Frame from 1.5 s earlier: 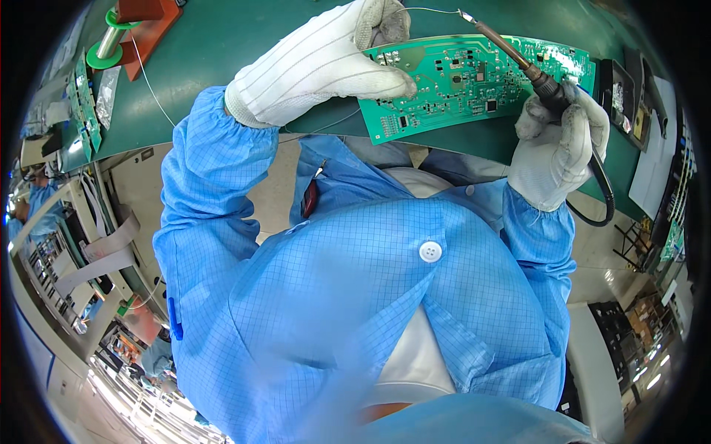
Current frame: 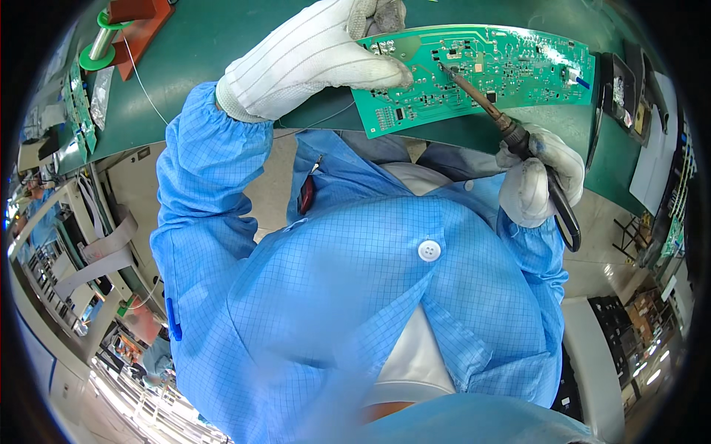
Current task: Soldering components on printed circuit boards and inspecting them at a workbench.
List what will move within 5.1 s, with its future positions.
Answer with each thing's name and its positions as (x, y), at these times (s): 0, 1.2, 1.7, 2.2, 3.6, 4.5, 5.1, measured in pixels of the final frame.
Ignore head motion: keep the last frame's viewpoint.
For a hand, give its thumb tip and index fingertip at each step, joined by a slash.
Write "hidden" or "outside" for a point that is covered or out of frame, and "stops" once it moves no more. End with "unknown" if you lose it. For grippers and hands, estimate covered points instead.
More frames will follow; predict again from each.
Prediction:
soldering iron: (509, 129) (631, 136) (608, 119) (494, 131) (491, 126) (498, 118) (492, 116)
solder wire: (156, 111) (157, 106) (158, 132) (176, 163) (180, 157) stops
left hand: (411, 81)/(383, 33) (407, 86)/(381, 34) (382, 57)/(356, 22) (382, 83)/(371, 78) (392, 82)/(389, 69) (384, 81)/(388, 69) (375, 85)/(385, 73)
right hand: (530, 159)/(538, 139) (625, 156)/(637, 154) (613, 147)/(619, 136) (514, 158)/(519, 138) (510, 149)/(513, 127) (520, 138)/(518, 116) (516, 136)/(516, 113)

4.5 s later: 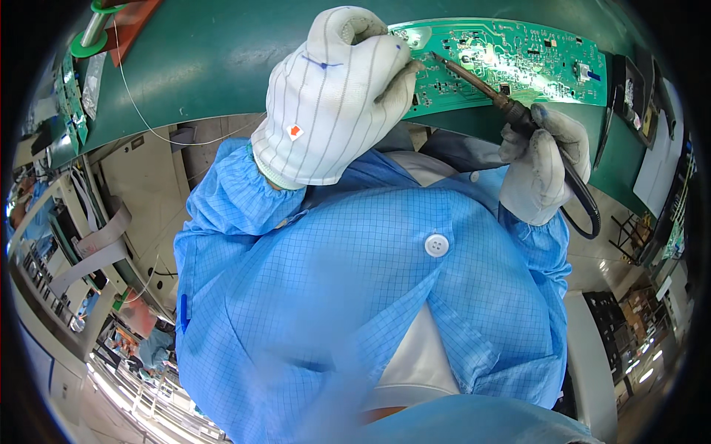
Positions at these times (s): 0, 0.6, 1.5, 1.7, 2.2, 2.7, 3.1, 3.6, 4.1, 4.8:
soldering iron: (513, 111) (508, 108) (561, 115) (524, 98) (518, 99) (517, 98) (527, 101) (524, 101) (517, 98) (648, 142)
solder wire: (176, 142) (176, 140) (185, 146) (185, 143) (192, 144) (192, 146) (192, 138) (187, 146) (195, 139) (181, 137)
left hand: (398, 65)/(404, 52) (388, 68)/(401, 56) (386, 78)/(387, 64) (390, 83)/(395, 62) (398, 89)/(396, 62) (401, 86)/(398, 61) (402, 85)/(399, 62) (410, 73)/(406, 59) (407, 82)/(401, 64) (355, 59)/(356, 38)
right hand: (534, 133)/(534, 110) (531, 130)/(532, 107) (586, 142)/(590, 118) (553, 117)/(555, 92) (546, 115)/(550, 94) (550, 116)/(552, 92) (554, 117)/(554, 90) (551, 117)/(551, 92) (545, 119)/(546, 93) (638, 152)/(647, 150)

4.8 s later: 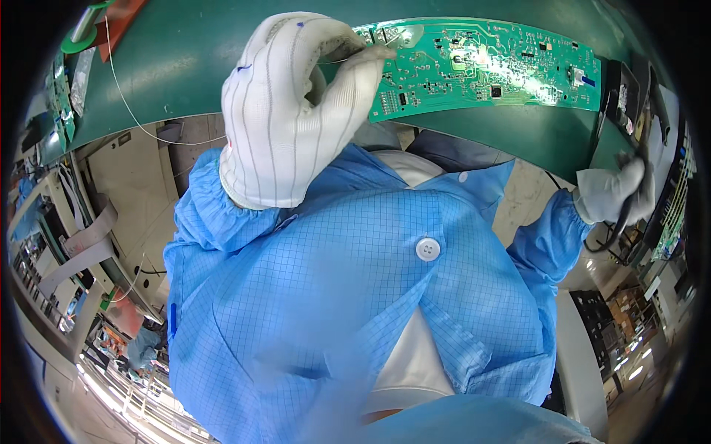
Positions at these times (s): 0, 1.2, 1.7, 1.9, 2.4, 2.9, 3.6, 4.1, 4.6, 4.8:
soldering iron: (643, 150) (528, 114) (531, 112) (580, 130) (673, 159) (648, 121) (674, 147) stops
solder wire: (161, 139) (173, 139) (173, 133) (163, 130) (134, 163) (108, 155) (124, 154) (158, 145) (139, 140) (131, 161)
black cylindrical capacitor: hidden hidden hidden hidden hidden hidden hidden hidden (548, 79) (599, 128)
left hand: (344, 56)/(346, 34) (415, 73)/(422, 54) (415, 66)/(426, 51) (408, 61)/(418, 51) (359, 68)/(358, 58) outside (346, 8)/outside (450, 102)/(417, 92) (411, 61)/(368, 15) (394, 65)/(371, 30)
right hand: (632, 159)/(641, 157) (548, 138)/(553, 113) (553, 135)/(556, 110) (594, 156)/(595, 132) (667, 168)/(676, 167) (639, 137)/(656, 132) (442, 97)/(472, 51) (427, 111)/(445, 70) (554, 83)/(534, 47) (603, 151)/(601, 97)

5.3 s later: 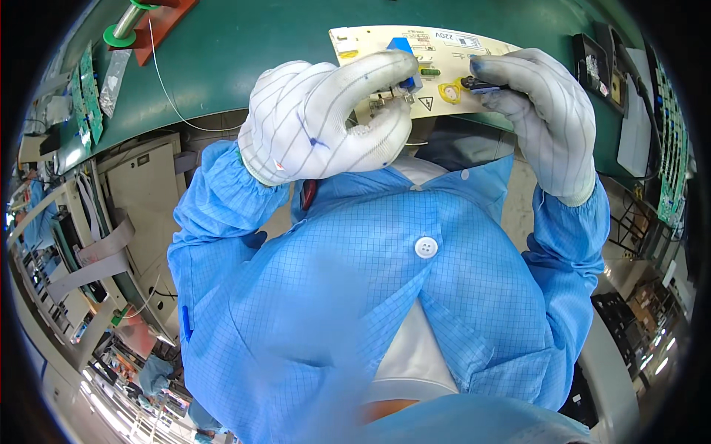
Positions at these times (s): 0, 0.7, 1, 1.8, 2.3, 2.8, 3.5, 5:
green and cream printed circuit board: (455, 73) (454, 79) (464, 81) (466, 78) (467, 73) (466, 75) (460, 82) (486, 65)
solder wire: (187, 122) (200, 117) (200, 122) (198, 126) (196, 128) (196, 131) (204, 126) (180, 103)
black cylindrical capacitor: (479, 83) (471, 106) (480, 109) (484, 110) (484, 108) (482, 109) (474, 108) (444, 50)
left hand: (376, 110)/(396, 95) (365, 128)/(397, 98) (380, 127)/(418, 99) (389, 120)/(434, 95) (400, 121)/(446, 95) (392, 114)/(419, 96) (396, 131)/(420, 124) (419, 50)/(436, 34)
right hand: (487, 95)/(480, 64) (476, 127)/(473, 87) (484, 131)/(482, 87) (489, 125)/(483, 85) (489, 124)/(484, 83) (486, 114)/(484, 87) (485, 115)/(468, 83) (469, 90)/(474, 45)

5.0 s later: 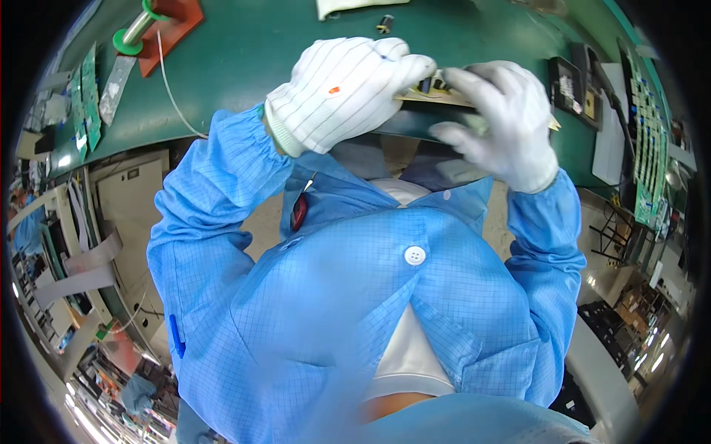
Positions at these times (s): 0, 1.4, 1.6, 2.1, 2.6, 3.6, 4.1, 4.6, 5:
green and cream printed circuit board: (461, 98) (492, 88) (494, 78) (446, 73) stops
soldering iron: (612, 98) hidden (623, 145) (480, 77) (469, 69) (480, 91) (472, 105) (479, 105) (473, 107)
black cylindrical capacitor: (424, 84) (405, 85) (410, 73) hidden hidden hidden hidden hidden hidden
left hand: (402, 85)/(418, 70) (373, 95)/(401, 67) (388, 103)/(399, 60) (376, 106)/(399, 97) (401, 96)/(398, 86) (377, 108)/(397, 90) (367, 110)/(400, 95) (389, 104)/(399, 96) (382, 104)/(402, 92)
right hand: (446, 120)/(450, 80) (615, 120)/(618, 118) (619, 155)/(623, 157) (503, 85)/(506, 80) (492, 70)/(494, 69) (505, 99)/(508, 89) (494, 125)/(500, 107) (504, 124)/(509, 105) (496, 126)/(500, 110)

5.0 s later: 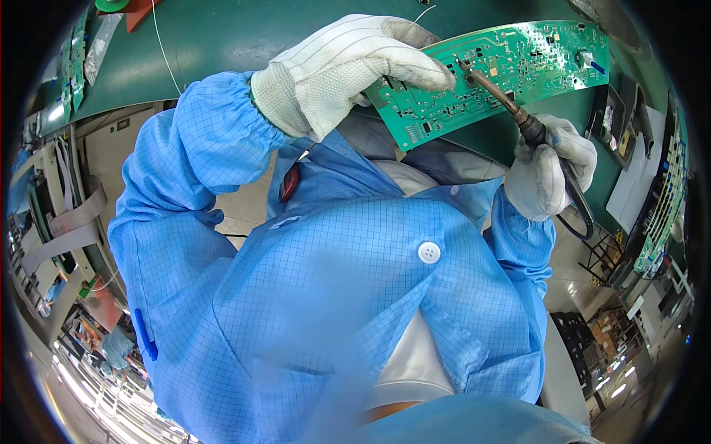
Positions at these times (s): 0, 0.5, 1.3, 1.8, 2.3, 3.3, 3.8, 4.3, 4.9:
green and cream printed circuit board: (503, 71) (501, 67) (533, 153) (530, 138) (495, 98) stops
soldering iron: (528, 125) (614, 175) hidden hidden (618, 172) (514, 152) (506, 151) (502, 145) (506, 141)
solder wire: (174, 82) (169, 72) (165, 125) (174, 113) (159, 64) (204, 101) (210, 97) (215, 93) (219, 83)
black cylindrical capacitor: hidden hidden (450, 127) (452, 112) hidden hidden hidden hidden hidden
left hand: (418, 88)/(444, 78) (387, 99)/(430, 83) (390, 112)/(449, 103) (399, 110)/(443, 83) (450, 90)/(431, 48) (422, 85)/(427, 77) (421, 84)/(427, 80) stops
right hand: (542, 151)/(553, 135) (616, 197)/(620, 197) (585, 173)/(611, 168) (615, 184)/(618, 184) (615, 185)/(616, 186) (510, 174)/(533, 167) (503, 174)/(526, 166) (500, 168)/(524, 160) (512, 164)/(530, 149)

